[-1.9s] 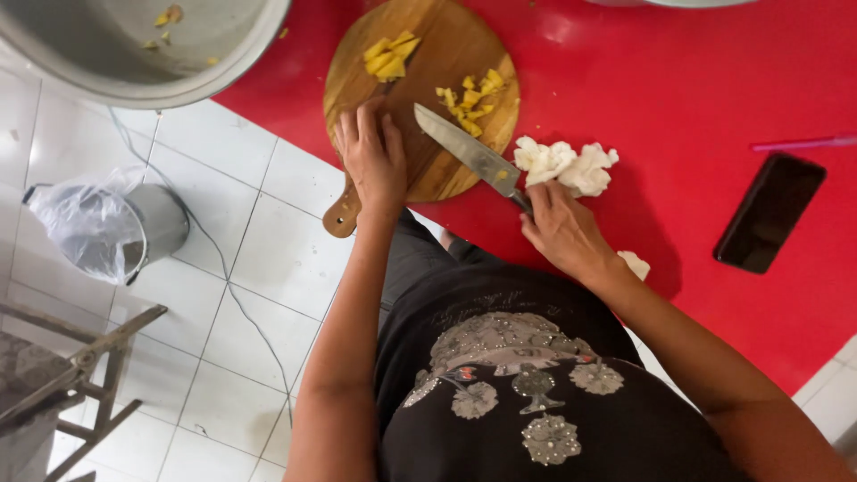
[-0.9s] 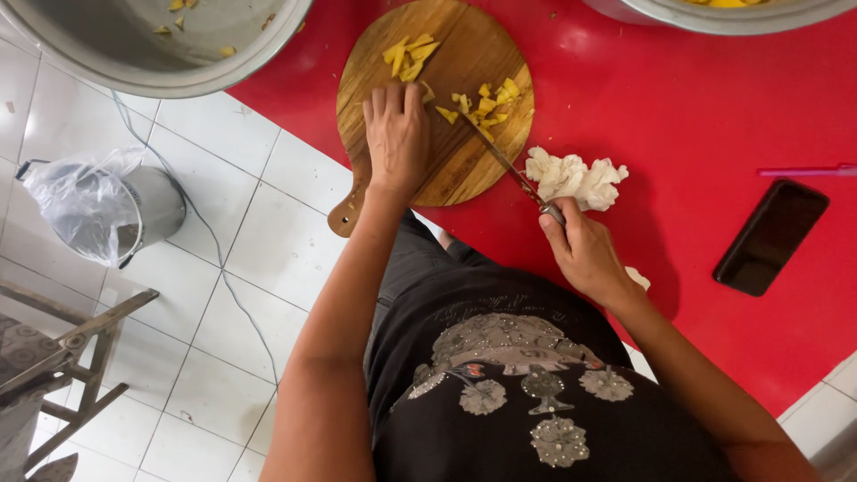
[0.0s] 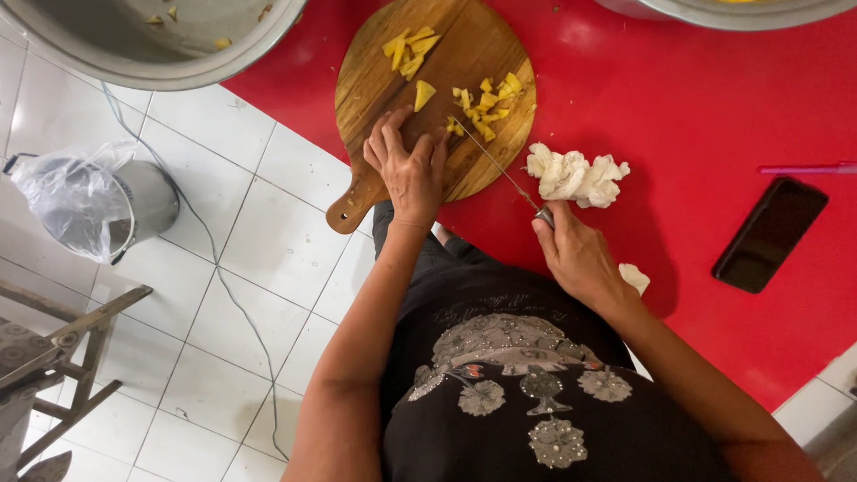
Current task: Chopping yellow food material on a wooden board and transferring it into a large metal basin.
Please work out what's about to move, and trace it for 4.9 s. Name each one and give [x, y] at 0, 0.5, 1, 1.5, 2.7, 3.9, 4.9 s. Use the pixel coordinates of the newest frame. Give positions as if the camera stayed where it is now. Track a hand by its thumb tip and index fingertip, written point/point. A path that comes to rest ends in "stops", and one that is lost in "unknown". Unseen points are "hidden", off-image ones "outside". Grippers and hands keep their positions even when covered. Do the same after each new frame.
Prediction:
kitchen knife: [503, 171] [495, 170] [509, 152] [501, 161] [476, 154] [473, 151] [482, 162]
yellow fruit wedge: [423, 94] [423, 94] [423, 94] [433, 105] [438, 120] [439, 121] [433, 128]
left hand: [447, 133]/[435, 142] [443, 131]/[436, 144] [445, 124]/[429, 129] [422, 116]/[410, 129] [428, 133]/[421, 142] [429, 139]/[419, 153] [422, 133]/[413, 147]
right hand: [533, 224]/[543, 213] [520, 218]/[535, 213] [537, 214]/[553, 213] [528, 217]/[544, 215] [507, 200]/[526, 194] [525, 194]/[535, 190] [526, 217]/[540, 206]

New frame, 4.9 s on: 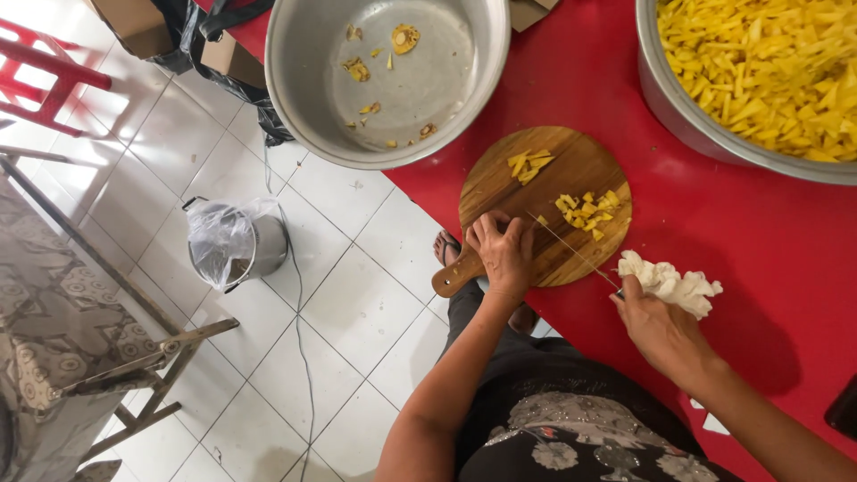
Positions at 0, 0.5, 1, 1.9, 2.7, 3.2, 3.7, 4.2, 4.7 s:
kitchen knife: [578, 254] [582, 261] [577, 271] [587, 262] [588, 265] [584, 257] [594, 251] [585, 255] [580, 237]
bunch of yellow fruit slices: [529, 165] [529, 165] [529, 165] [529, 165] hidden hidden hidden [524, 218] [525, 211]
left hand: [529, 223]/[519, 234] [531, 221]/[521, 231] [524, 219]/[517, 228] [707, 53]/[721, 37] unknown
right hand: [613, 311]/[628, 303] [614, 313]/[628, 312] [605, 321]/[617, 311] [610, 301]/[624, 285] [607, 299]/[620, 274] [609, 302]/[618, 294] [618, 307]/[631, 308] [606, 300]/[617, 297] [597, 288]/[615, 290]

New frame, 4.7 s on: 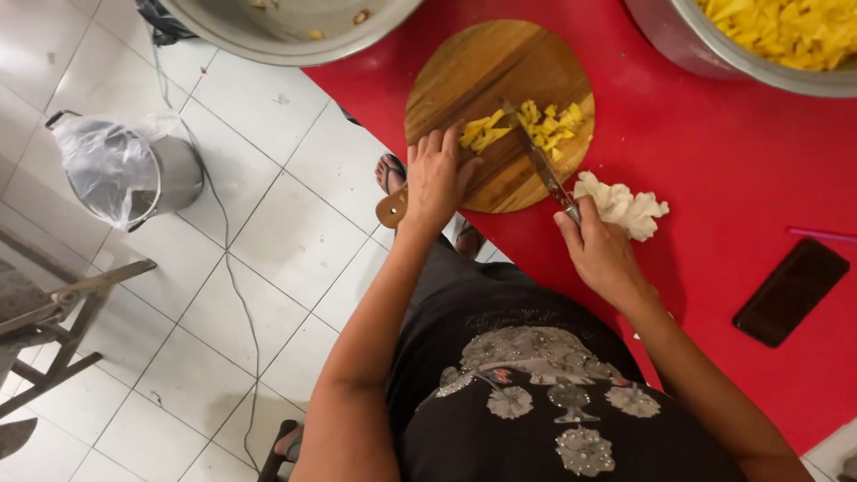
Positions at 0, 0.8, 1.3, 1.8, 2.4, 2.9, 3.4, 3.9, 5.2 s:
kitchen knife: [541, 162] [540, 170] [523, 171] [521, 175] [516, 157] [508, 167] [483, 144] [512, 168] [492, 167]
bunch of yellow fruit slices: [483, 131] [489, 131] [490, 132] [495, 125] [490, 137] [483, 137] [483, 139] [474, 148] [469, 131]
left hand: [481, 167]/[460, 125] [489, 152]/[480, 133] [495, 150]/[482, 140] [497, 141]/[489, 142] [493, 160]/[474, 132] [476, 150]/[465, 136] [486, 157]/[470, 138] [463, 165]/[451, 151] [448, 139]/[436, 121]
right hand: [556, 218]/[572, 219] [554, 222]/[570, 224] [542, 227]/[557, 224] [540, 226]/[556, 230] [535, 211]/[546, 212] [538, 218]/[555, 220] [509, 188]/[520, 187] [537, 226]/[554, 229] [521, 219]/[537, 221]

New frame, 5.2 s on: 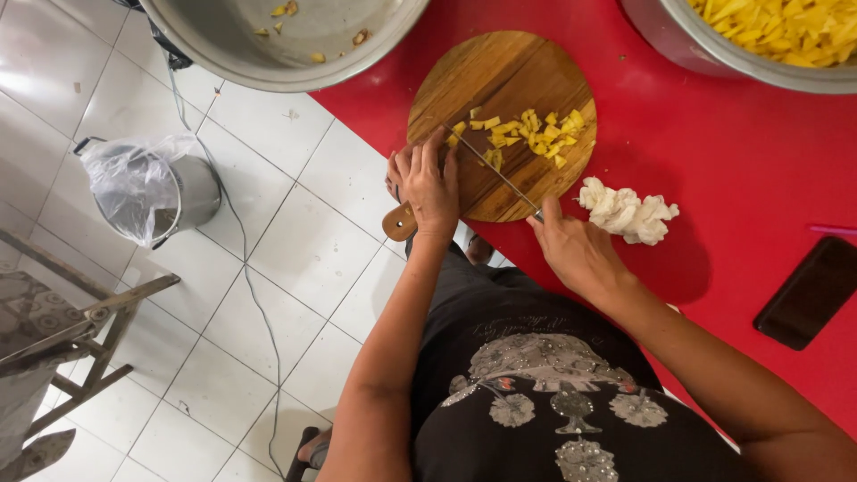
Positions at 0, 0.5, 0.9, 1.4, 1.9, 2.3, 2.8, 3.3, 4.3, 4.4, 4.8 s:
kitchen knife: [498, 174] [477, 160] [521, 173] [535, 186] [536, 198] [538, 197] [548, 213] [562, 185] [495, 172] [486, 166] [498, 185]
left hand: [453, 148]/[440, 131] [451, 150]/[431, 132] [461, 147]/[445, 128] [512, 80]/[516, 44] outside outside [728, 29]/[734, 31] [702, 15]/outside [477, 174]/[471, 178] stops
right hand: [529, 225]/[546, 226] [503, 203]/[515, 204] [544, 234]/[560, 235] [554, 226]/[566, 221] [550, 230]/[567, 228] [551, 228]/[568, 225] [550, 229]/[567, 223] [573, 219]/[581, 209] [525, 222]/[540, 218] [515, 209]/[530, 204] [533, 236]/[549, 232]

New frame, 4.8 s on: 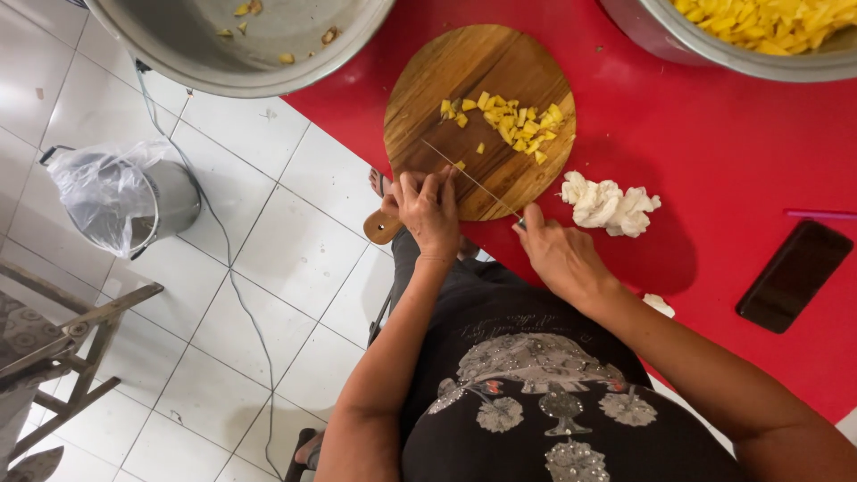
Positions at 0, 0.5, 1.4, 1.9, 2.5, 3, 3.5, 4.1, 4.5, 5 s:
kitchen knife: [477, 183] [459, 165] [524, 220] [533, 195] [476, 177] [464, 183] [478, 168] [446, 162] [517, 179] [514, 199]
left hand: [451, 172]/[446, 179] [452, 173]/[442, 184] [752, 12]/[758, 17] [732, 25]/[748, 7] [452, 178]/[437, 164] [442, 175]/[438, 183] [441, 177]/[431, 193] [442, 174]/[434, 190] [449, 143]/[444, 138] outside
right hand: [514, 234]/[530, 229] [498, 207]/[506, 201] [526, 235]/[543, 224] [536, 215]/[552, 210] [515, 226]/[528, 218] [496, 236]/[512, 235] [503, 221]/[520, 215] [480, 213]/[492, 210] [540, 233]/[553, 226] [528, 226]/[544, 217]

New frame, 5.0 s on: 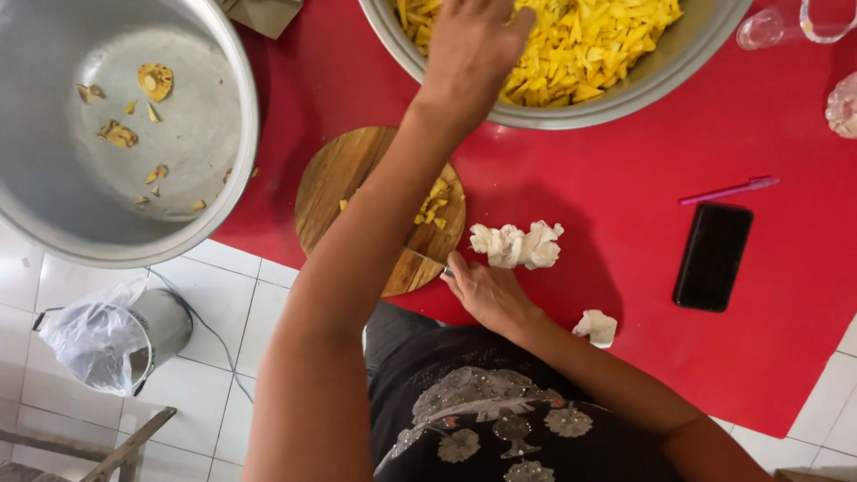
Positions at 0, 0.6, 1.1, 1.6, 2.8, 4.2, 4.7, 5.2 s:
kitchen knife: [424, 258] [442, 268] [442, 267] [429, 245] [359, 241] [416, 264] [418, 258] [416, 237]
left hand: [506, 33]/[510, 27] [581, 15]/[587, 18] [589, 8]/[592, 8] [524, 63]/[511, 60] [378, 255]/[369, 260] [357, 189]/[348, 183] unknown
right hand: [445, 278]/[455, 267] [448, 279]/[460, 269] [449, 279]/[461, 268] [451, 271]/[460, 264] [406, 276]/[419, 272] [453, 296]/[463, 285] [455, 286]/[461, 274] [455, 272]/[465, 264]

